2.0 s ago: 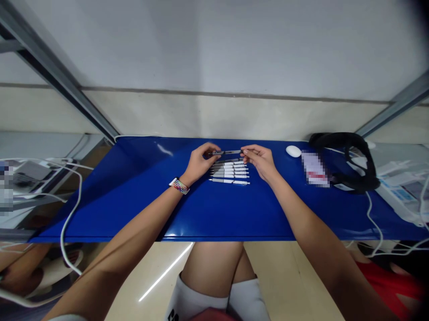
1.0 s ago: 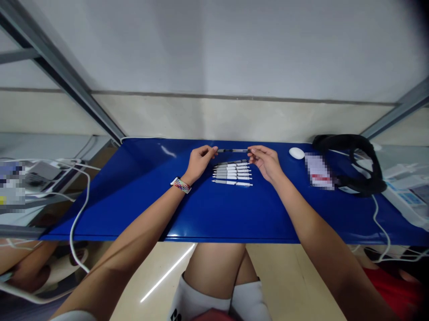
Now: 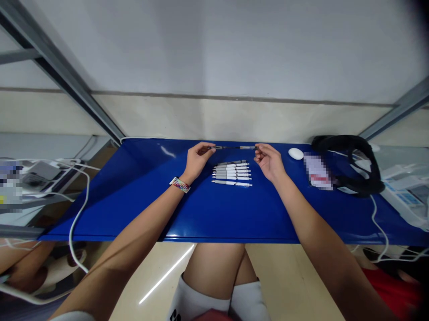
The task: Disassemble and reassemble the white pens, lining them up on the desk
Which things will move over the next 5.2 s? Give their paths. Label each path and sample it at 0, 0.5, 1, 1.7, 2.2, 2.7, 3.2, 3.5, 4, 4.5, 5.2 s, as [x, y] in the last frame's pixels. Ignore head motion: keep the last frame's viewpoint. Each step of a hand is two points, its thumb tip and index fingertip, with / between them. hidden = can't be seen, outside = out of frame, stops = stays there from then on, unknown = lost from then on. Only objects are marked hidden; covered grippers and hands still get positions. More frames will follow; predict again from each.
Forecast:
clear and black pen: [237, 147] [239, 148] [235, 149] stops
left hand: [216, 150]/[215, 146] [217, 150]/[216, 147] [219, 153]/[219, 149] [220, 152]/[223, 147] [222, 154]/[223, 147] [222, 154]/[222, 156] [222, 152]/[221, 151] [224, 156]/[221, 152] [225, 155]/[221, 154] stops
right hand: [258, 147]/[258, 146] [259, 147]/[259, 146] [253, 150]/[252, 148] [247, 152]/[246, 150] [246, 153]/[245, 152] [244, 154]/[244, 153] [253, 150]/[245, 146] [251, 152]/[247, 147] [255, 148]/[248, 146] [255, 149]/[251, 147] [255, 149]/[251, 147]

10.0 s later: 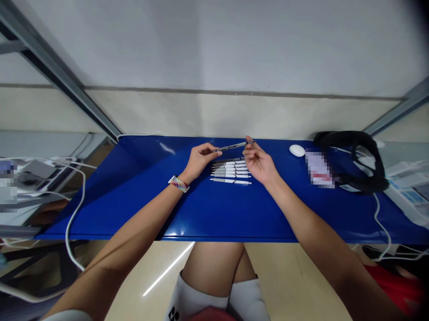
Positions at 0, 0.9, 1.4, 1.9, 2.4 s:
clear and black pen: [233, 146] [230, 154] [232, 159] stops
right hand: [249, 148]/[250, 138] [246, 155]/[241, 154] [247, 158]/[243, 160] stops

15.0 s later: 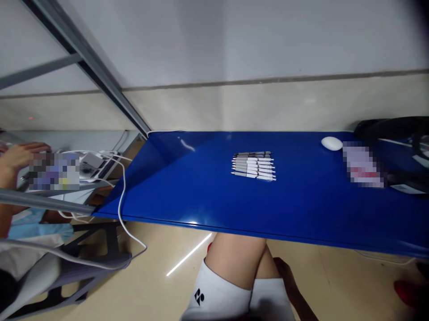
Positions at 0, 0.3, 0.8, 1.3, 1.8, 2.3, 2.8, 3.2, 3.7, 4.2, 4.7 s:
clear and black pen: [253, 153] [253, 153] [253, 153] [253, 153] [250, 160] stops
white pen with grey grip: [253, 176] [253, 176] [253, 176] [252, 175] [251, 181] [252, 186] [250, 185] [250, 185] [252, 187] [248, 187] [247, 188]
bunch of white pens: [253, 166] [253, 166] [253, 166] [252, 165] [250, 171] [251, 175] [250, 175] [250, 176] [252, 176] [248, 176] [247, 176]

